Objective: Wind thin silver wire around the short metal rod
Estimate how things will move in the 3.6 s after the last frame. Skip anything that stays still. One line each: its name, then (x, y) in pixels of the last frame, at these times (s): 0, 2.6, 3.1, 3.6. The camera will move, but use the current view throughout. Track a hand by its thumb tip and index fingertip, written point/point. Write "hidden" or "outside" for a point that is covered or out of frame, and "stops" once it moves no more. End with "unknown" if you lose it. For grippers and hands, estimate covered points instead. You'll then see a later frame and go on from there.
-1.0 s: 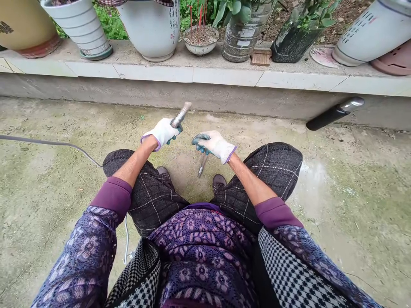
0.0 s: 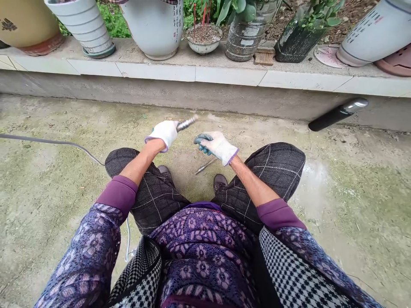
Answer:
short metal rod wrapped in silver wire: (186, 124) (188, 119) (181, 112) (173, 104)
right hand: (198, 142)/(195, 145) (197, 142)/(195, 143) (203, 139)/(201, 140) (196, 145)/(194, 146)

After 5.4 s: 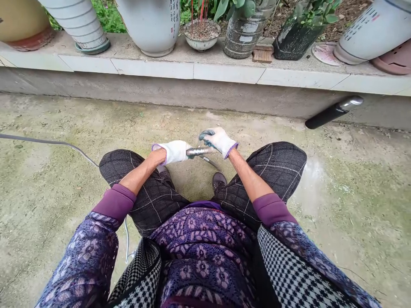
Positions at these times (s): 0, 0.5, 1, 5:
short metal rod wrapped in silver wire: hidden (188, 133) (196, 128) hidden
slim metal spindle with pale tip: (211, 163) (212, 168) (208, 163) (189, 172)
right hand: (202, 139)/(201, 140) (197, 148)/(195, 148) (198, 136)/(197, 137) (200, 142)/(199, 143)

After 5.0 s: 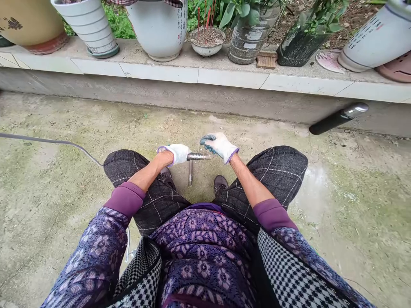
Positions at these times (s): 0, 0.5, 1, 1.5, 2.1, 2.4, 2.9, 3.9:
short metal rod wrapped in silver wire: hidden hidden hidden (191, 130) (192, 127) (192, 126) (201, 149) hidden
slim metal spindle with pale tip: (191, 173) (193, 169) (208, 165) (200, 165) (205, 169) stops

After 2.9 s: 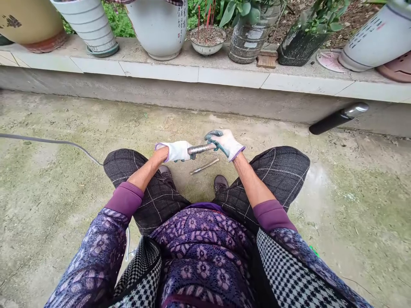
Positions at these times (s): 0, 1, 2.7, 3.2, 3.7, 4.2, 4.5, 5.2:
short metal rod wrapped in silver wire: (201, 149) hidden hidden (191, 126) (196, 88) (203, 120) (203, 121) (199, 108)
slim metal spindle with pale tip: (205, 167) (206, 169) (200, 168) (203, 174) (212, 143) (206, 138) (209, 141) (197, 137)
right hand: (207, 139)/(206, 139) (204, 140)/(203, 140) (194, 148)/(190, 150) (193, 141)/(193, 145) (207, 95)/(205, 99) (207, 107)/(205, 112) (209, 108)/(207, 111) (206, 100)/(206, 105)

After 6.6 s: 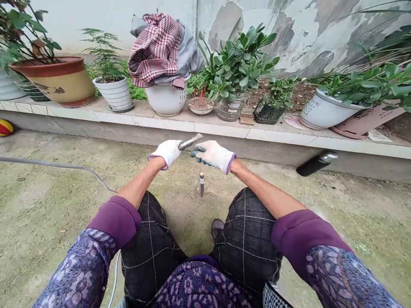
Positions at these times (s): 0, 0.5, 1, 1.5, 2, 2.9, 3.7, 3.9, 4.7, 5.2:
short metal rod wrapped in silver wire: (190, 142) (196, 141) (195, 152) (197, 146) (195, 162) (196, 162) (197, 159) (197, 149) (203, 162) (195, 150)
slim metal spindle with pale tip: (202, 184) (210, 183) (200, 182) (215, 183) (195, 183) (204, 192) (209, 189) (206, 192) (213, 195) (210, 184)
left hand: (182, 150)/(184, 150) (190, 156)/(195, 154) (184, 154)/(185, 154) (189, 161)/(194, 158) (180, 163)/(181, 163) (183, 166)/(185, 166) (183, 166)/(186, 166) (187, 163)/(194, 160) (190, 167)/(193, 168) (187, 157)/(189, 157)
right hand: (195, 154)/(195, 158) (206, 145)/(203, 147) (205, 152)/(205, 156) (205, 149)/(206, 151) (202, 154)/(204, 157) (207, 151)/(205, 154) (208, 150)/(206, 152) (205, 152)/(203, 154) (208, 153)/(209, 155) (201, 158)/(200, 160)

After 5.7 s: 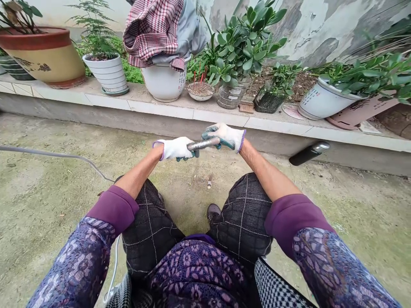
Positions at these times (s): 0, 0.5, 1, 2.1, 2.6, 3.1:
short metal rod wrapped in silver wire: (203, 144) (194, 137) hidden (196, 145) (192, 127) (199, 149)
slim metal spindle with pale tip: (209, 182) (207, 172) (214, 180) (200, 180) (203, 172) (196, 176)
left hand: (191, 157)/(196, 155) (186, 146)/(186, 146) unknown
right hand: (203, 137)/(207, 140) (201, 145)/(201, 148) (200, 138)/(201, 142) (204, 136)/(204, 139) (198, 141)/(196, 143) (202, 139)/(204, 142)

